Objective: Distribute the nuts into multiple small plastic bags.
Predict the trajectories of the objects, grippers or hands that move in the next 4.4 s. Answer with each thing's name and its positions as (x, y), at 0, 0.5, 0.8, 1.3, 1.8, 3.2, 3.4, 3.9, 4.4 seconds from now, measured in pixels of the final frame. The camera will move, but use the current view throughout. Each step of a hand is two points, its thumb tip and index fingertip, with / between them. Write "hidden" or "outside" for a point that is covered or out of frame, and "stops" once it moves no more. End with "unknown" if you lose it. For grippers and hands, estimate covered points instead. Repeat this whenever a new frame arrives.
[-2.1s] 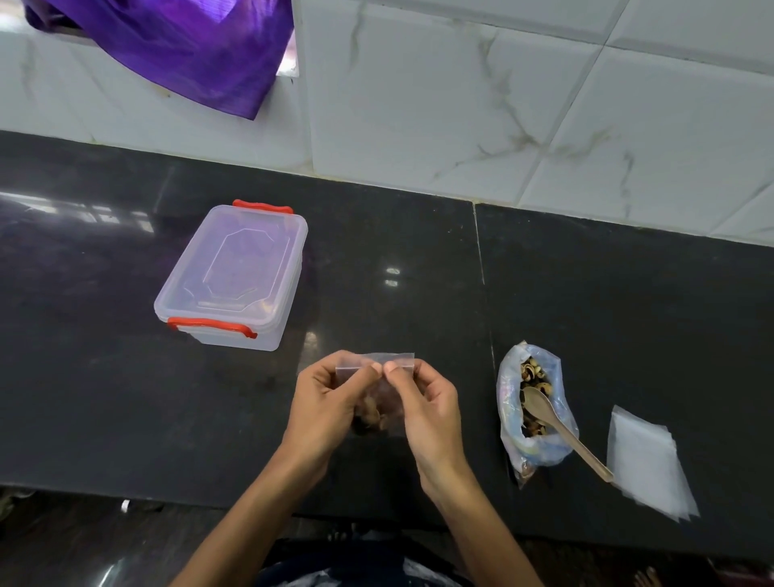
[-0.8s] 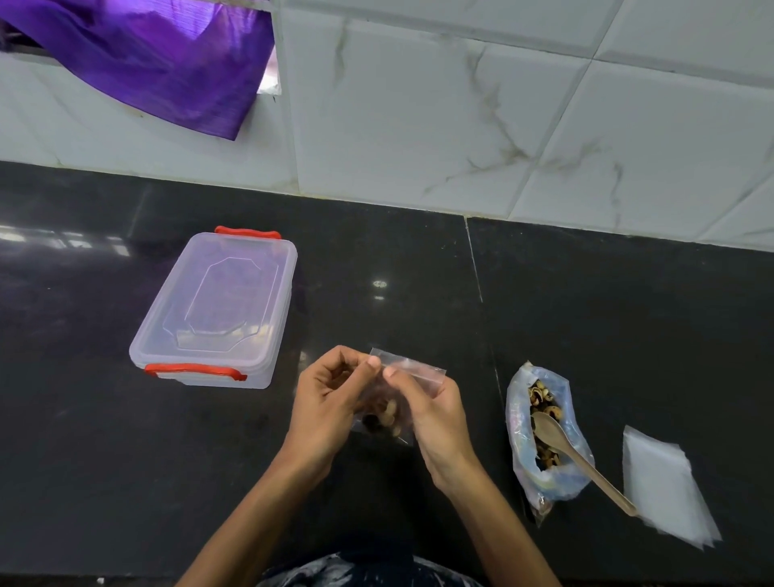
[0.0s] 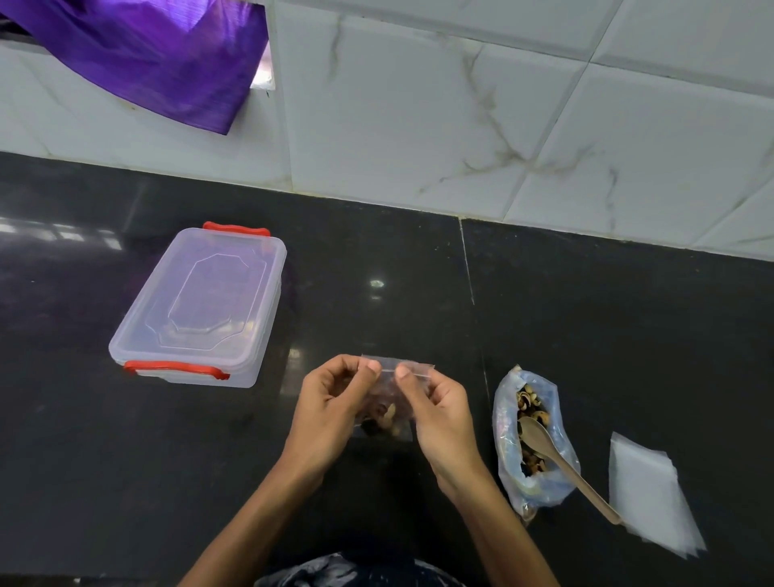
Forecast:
small zip bag filled with nuts: (388, 398) (382, 396) (387, 399) (385, 402) (386, 405) (379, 398) (375, 391) (334, 333) (332, 300)
left hand: (378, 365)/(386, 374) (370, 364)/(377, 365) (374, 366)/(382, 372) (381, 372)/(390, 376) (384, 371)/(394, 375) (352, 352)/(364, 371) (358, 360)/(371, 373) (316, 311)/(323, 317) (303, 304)/(302, 287)
right hand: (396, 368)/(385, 365) (394, 368)/(383, 367) (402, 367)/(391, 370) (399, 369)/(389, 380) (394, 369)/(381, 370) (399, 363)/(388, 371) (394, 356)/(383, 366) (350, 338)/(346, 341) (348, 300)/(353, 299)

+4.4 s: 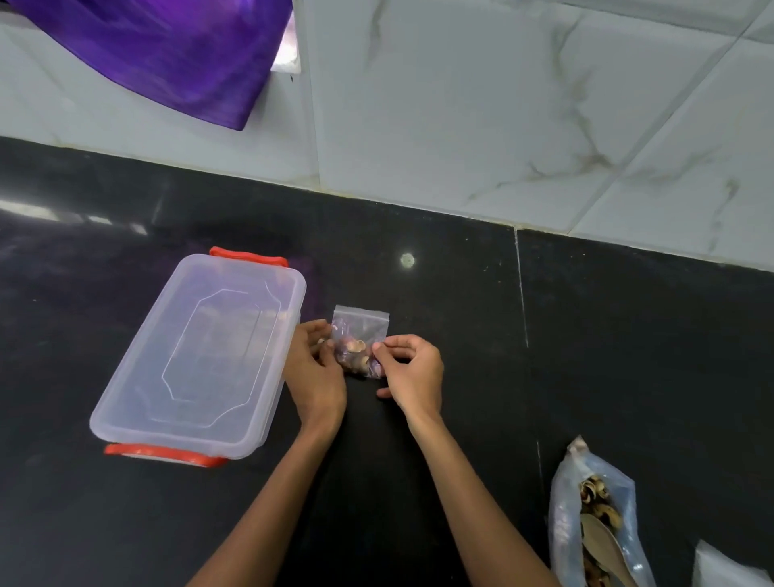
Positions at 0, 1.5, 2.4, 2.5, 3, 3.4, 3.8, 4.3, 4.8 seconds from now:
small clear zip bag: hidden outside (569, 575) (494, 538) (464, 541) (473, 473) (479, 461) (451, 486) (467, 514)
left hand: (325, 343)/(324, 323) (484, 509)/(515, 503) (491, 516)/(479, 485) (484, 524)/(489, 505) (475, 524)/(458, 461) (494, 466)/(490, 471) (461, 447)/(474, 481) (461, 462)/(463, 476) (457, 483)/(458, 498)
right hand: (377, 341)/(384, 339) outside outside/(567, 586) (506, 574)/(496, 561) (497, 496)/(473, 488) (493, 460)/(495, 459) (446, 467)/(458, 479) (453, 479)/(444, 473) (443, 521)/(447, 516)

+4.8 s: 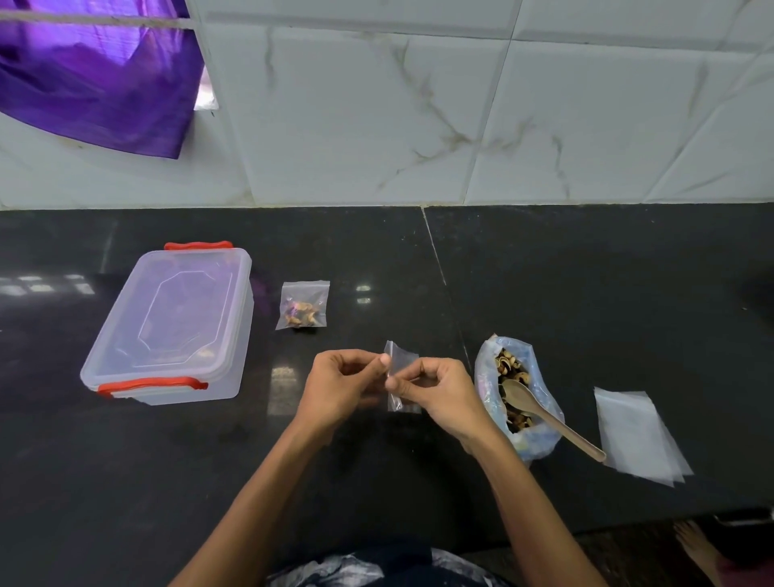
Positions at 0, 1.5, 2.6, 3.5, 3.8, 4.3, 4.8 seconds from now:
small clear zip bag: (402, 376) (380, 371) (387, 363) (389, 377) (395, 380) (409, 395) (408, 400)
left hand: (389, 356)/(394, 370) (377, 364)/(377, 367) (382, 367)/(377, 382) (425, 395)/(404, 353) (432, 402)/(414, 349) (433, 412)/(430, 374) (440, 418)/(431, 380)
right hand: (383, 382)/(388, 383) (374, 385)/(374, 361) (409, 361)/(398, 347) (398, 366)/(373, 356) (403, 365)/(383, 372) (402, 391)/(408, 380) (414, 412)/(413, 386)

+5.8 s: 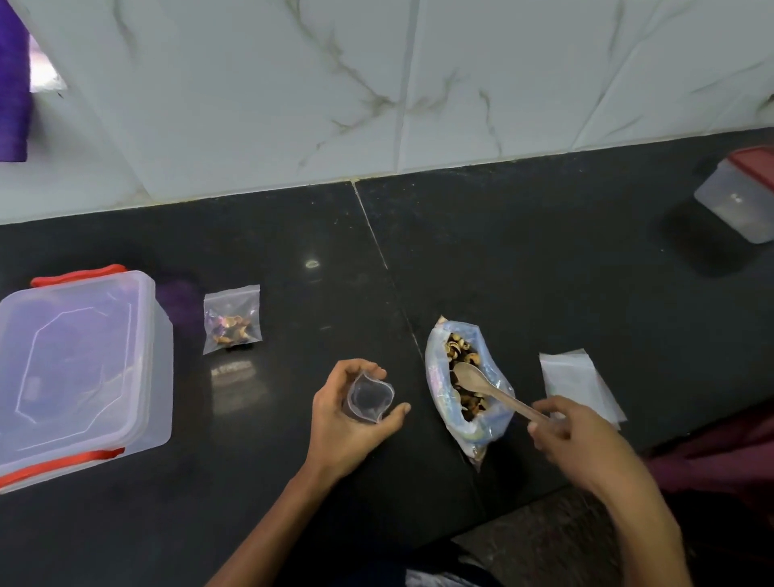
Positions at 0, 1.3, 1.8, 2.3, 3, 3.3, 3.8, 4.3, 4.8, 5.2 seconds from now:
small clear zip bag: (369, 398) (419, 401) (417, 394) (412, 389) (409, 387) (421, 386) (420, 390) (416, 391) (408, 388) (418, 391)
wooden spoon: (508, 399) (509, 382) (525, 385) (518, 377) (525, 366) (497, 372) (502, 382) (499, 388) (522, 381) (487, 406)
left hand: (410, 406)/(382, 369) (448, 410)/(423, 380) (458, 402)/(421, 364) (444, 398)/(421, 358) (448, 390)/(416, 353) (447, 391)/(427, 358) (448, 394)/(427, 365) (451, 397)/(424, 366) (444, 397)/(417, 365) (456, 400)/(427, 363)
right hand: (524, 422)/(522, 408) (514, 384)/(494, 386) (540, 387)/(524, 384) (538, 368)/(510, 370) (530, 369)/(511, 372) (491, 382)/(480, 383) (508, 385)/(493, 382) (519, 400)/(502, 394) (545, 385)/(524, 378) (464, 422)/(452, 409)

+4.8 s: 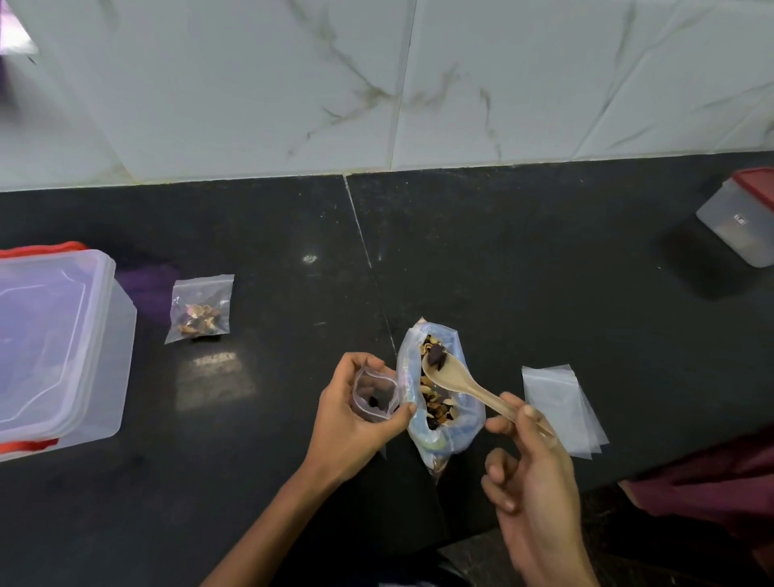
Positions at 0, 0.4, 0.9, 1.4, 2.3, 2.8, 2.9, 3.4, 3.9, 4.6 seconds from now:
small clear zip bag: (375, 395) (385, 399) (386, 401) (393, 397) (390, 400) (389, 402) (389, 401) (386, 403) (388, 406) (379, 397)
wooden spoon: (485, 397) (423, 424) (479, 382) (461, 381) (452, 378) (453, 374) (451, 376) (471, 398) (470, 410) (487, 417)
left hand: (413, 407)/(386, 371) (424, 411)/(397, 369) (425, 413)/(398, 371) (421, 410)/(399, 378) (421, 409)/(401, 378) (418, 409)/(398, 378) (419, 410)/(399, 380) (417, 412)/(396, 383) (422, 414)/(398, 386) (420, 404)/(392, 376)
right hand: (519, 401)/(497, 392) (421, 438)/(411, 422) (481, 387)/(466, 387) (454, 395)/(447, 387) (433, 404)/(436, 390) (442, 386)/(439, 376) (441, 390)/(437, 376) (476, 388)/(464, 405) (482, 408)/(465, 403) (514, 425)/(493, 414)

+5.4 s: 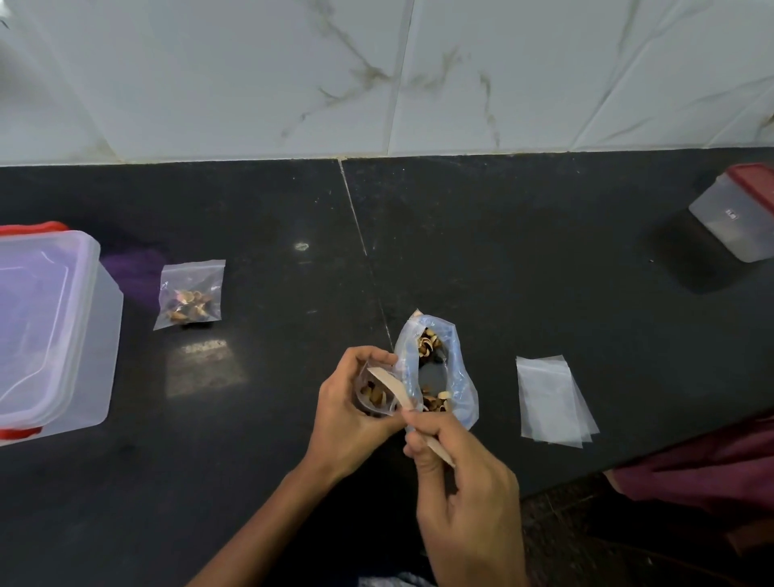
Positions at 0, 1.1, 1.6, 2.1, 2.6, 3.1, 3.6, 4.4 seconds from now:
wooden spoon: (410, 413) (462, 395) (459, 398) (466, 397) (448, 405) (463, 408) (458, 395) (451, 401)
left hand: (423, 402)/(394, 357) (407, 410)/(398, 371) (409, 412)/(396, 373) (415, 410)/(388, 369) (408, 411)/(384, 377) (419, 406)/(386, 369) (417, 404)/(389, 365) (407, 404)/(389, 372)
right hand: (408, 427)/(392, 411) (480, 390)/(461, 390) (473, 395)/(456, 393) (488, 392)/(468, 394) (469, 407)/(452, 403) (484, 416)/(470, 407) (464, 397)/(448, 392) (470, 404)/(455, 398)

